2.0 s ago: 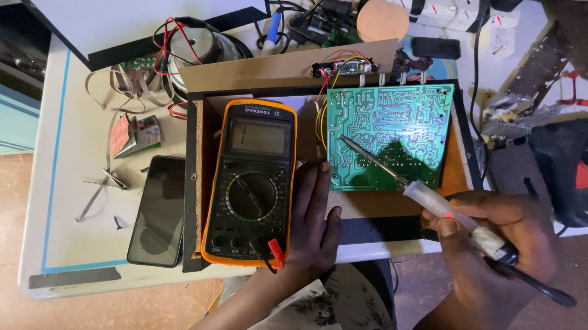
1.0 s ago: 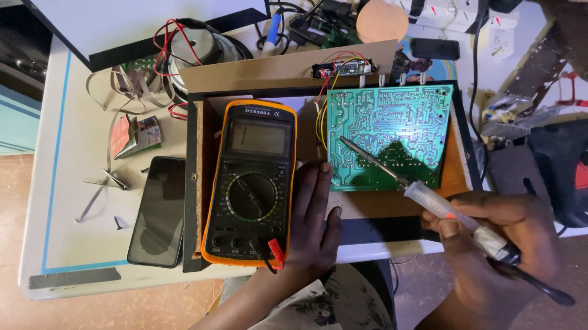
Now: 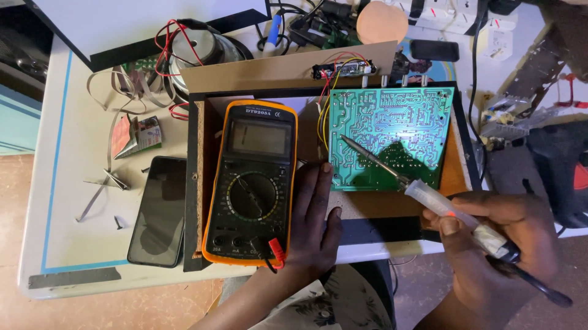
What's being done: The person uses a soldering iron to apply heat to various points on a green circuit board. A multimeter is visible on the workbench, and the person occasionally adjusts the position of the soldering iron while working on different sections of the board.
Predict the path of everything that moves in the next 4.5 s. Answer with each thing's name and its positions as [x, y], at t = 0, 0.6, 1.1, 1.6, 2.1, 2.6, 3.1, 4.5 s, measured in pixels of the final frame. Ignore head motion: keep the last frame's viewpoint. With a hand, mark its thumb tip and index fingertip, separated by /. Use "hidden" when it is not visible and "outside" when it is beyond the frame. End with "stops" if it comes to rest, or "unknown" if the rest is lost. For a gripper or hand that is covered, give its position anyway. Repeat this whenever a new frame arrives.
soldering iron with white handle: [434, 201] [432, 201] [435, 202] [434, 202] [433, 202] [432, 203] [422, 207] [425, 208]
left hand: [335, 211]/[329, 165] [336, 211]/[330, 168] [336, 211]/[329, 165] [336, 211]/[331, 167] [329, 213]/[326, 169] [329, 216]/[325, 173] [333, 212]/[318, 217] [325, 212]/[325, 170]
right hand: [449, 207]/[464, 202] [444, 208]/[465, 204] [442, 208]/[465, 205] [443, 214]/[461, 211] [451, 212]/[464, 206] [445, 209]/[462, 204] [430, 227]/[450, 208] [434, 229]/[455, 211]

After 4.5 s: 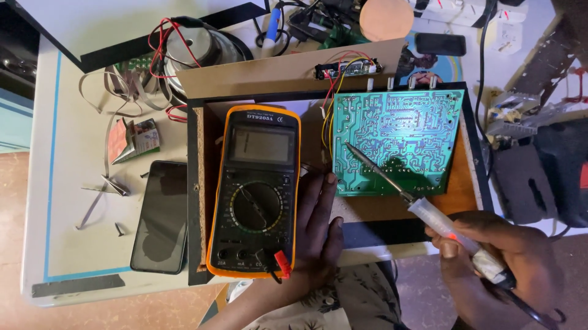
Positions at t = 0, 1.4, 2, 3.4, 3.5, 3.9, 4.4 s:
right hand: [443, 241]/[464, 222] [443, 237]/[464, 218] [445, 238]/[469, 227] [441, 245]/[461, 227] [440, 242]/[458, 233] [442, 245]/[457, 230] [445, 243]/[452, 233]

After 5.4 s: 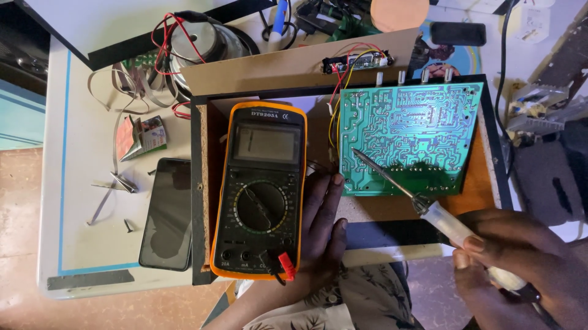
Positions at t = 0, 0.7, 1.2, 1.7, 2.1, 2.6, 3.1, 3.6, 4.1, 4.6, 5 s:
right hand: [455, 256]/[467, 239] [455, 258]/[467, 236] [451, 248]/[460, 238] [457, 246]/[471, 230] [454, 242]/[471, 232] [455, 245]/[475, 237] [458, 248]/[474, 243] [459, 249]/[476, 233] [456, 250]/[476, 232] [462, 258]/[484, 241] [461, 257]/[481, 242]

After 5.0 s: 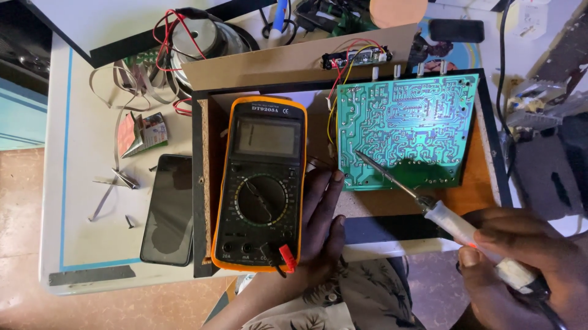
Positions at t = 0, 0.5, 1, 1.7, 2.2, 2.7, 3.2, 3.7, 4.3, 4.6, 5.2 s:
soldering iron with white handle: [450, 222] [446, 221] [449, 224] [453, 222] [456, 221] [451, 220] [451, 221] [452, 222] [486, 223] [499, 214] [535, 230]
left hand: [338, 220]/[341, 174] [336, 219]/[342, 172] [338, 219]/[341, 172] [337, 217]/[341, 172] [336, 218]/[342, 172] [336, 217]/[340, 172] [336, 217]/[341, 172] [335, 217]/[341, 173] [338, 219]/[342, 173] [341, 218]/[344, 176] [338, 224]/[346, 185]
right hand: [460, 248]/[480, 233] [455, 250]/[475, 231] [461, 250]/[483, 235] [466, 244]/[491, 230] [472, 238]/[495, 237] [462, 245]/[480, 230] [465, 240]/[487, 228] [464, 244]/[486, 229] [491, 259]/[492, 241] [504, 244]/[495, 233] [534, 263]/[541, 253]

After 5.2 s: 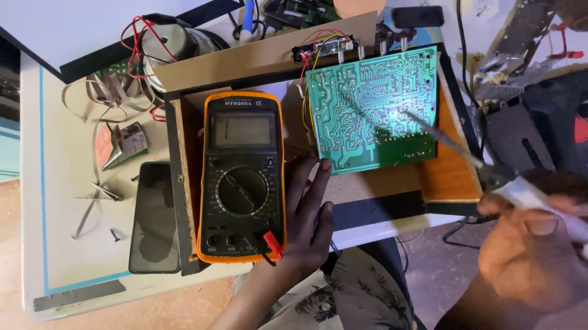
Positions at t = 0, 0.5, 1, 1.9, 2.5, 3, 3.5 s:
soldering iron with white handle: [514, 190] [448, 224] [436, 225] outside hidden hidden hidden
red and black multimeter test leads: [274, 253] [274, 253] [274, 253] [274, 253] [306, 258] [305, 260] [338, 274]
left hand: [326, 205]/[330, 165] [325, 196]/[321, 153] [342, 176]/[317, 124] [354, 187]/[326, 134] [320, 310]/[337, 282] [316, 300]/[311, 291] [339, 322]/[359, 303]
right hand: [518, 221]/[523, 211] [458, 241]/[461, 215] [434, 234]/[442, 213] outside unknown

